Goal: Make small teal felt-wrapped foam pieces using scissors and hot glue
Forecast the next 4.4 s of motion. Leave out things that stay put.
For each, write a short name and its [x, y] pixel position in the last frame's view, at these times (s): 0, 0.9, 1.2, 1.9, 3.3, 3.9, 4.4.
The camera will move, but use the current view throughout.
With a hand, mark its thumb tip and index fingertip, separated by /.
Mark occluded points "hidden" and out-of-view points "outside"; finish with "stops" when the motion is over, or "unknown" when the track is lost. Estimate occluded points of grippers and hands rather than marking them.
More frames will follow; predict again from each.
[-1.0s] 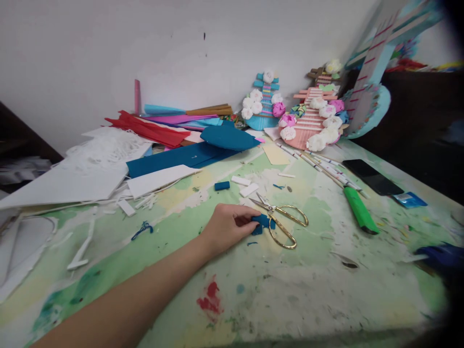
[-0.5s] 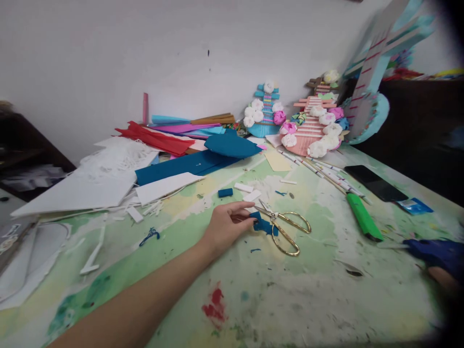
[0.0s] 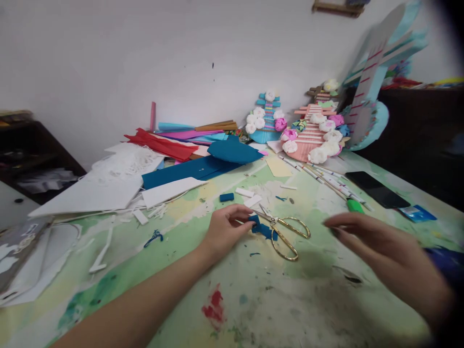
small teal felt-wrapped foam piece: [254, 220] [256, 226] [257, 227] [257, 219] [271, 202] [264, 211] [267, 208]
left hand: [256, 224]/[253, 214] [257, 221]/[256, 226] [258, 222]/[256, 226] [264, 230]/[260, 222] [235, 198]/[234, 206] [268, 230]/[263, 209] [260, 220]/[256, 222]
right hand: [333, 232]/[327, 224] [260, 222]/[257, 227] [262, 222]/[256, 226] [265, 213]/[259, 217] [281, 197]/[274, 199] [277, 207]/[266, 206] [279, 202]/[270, 203]

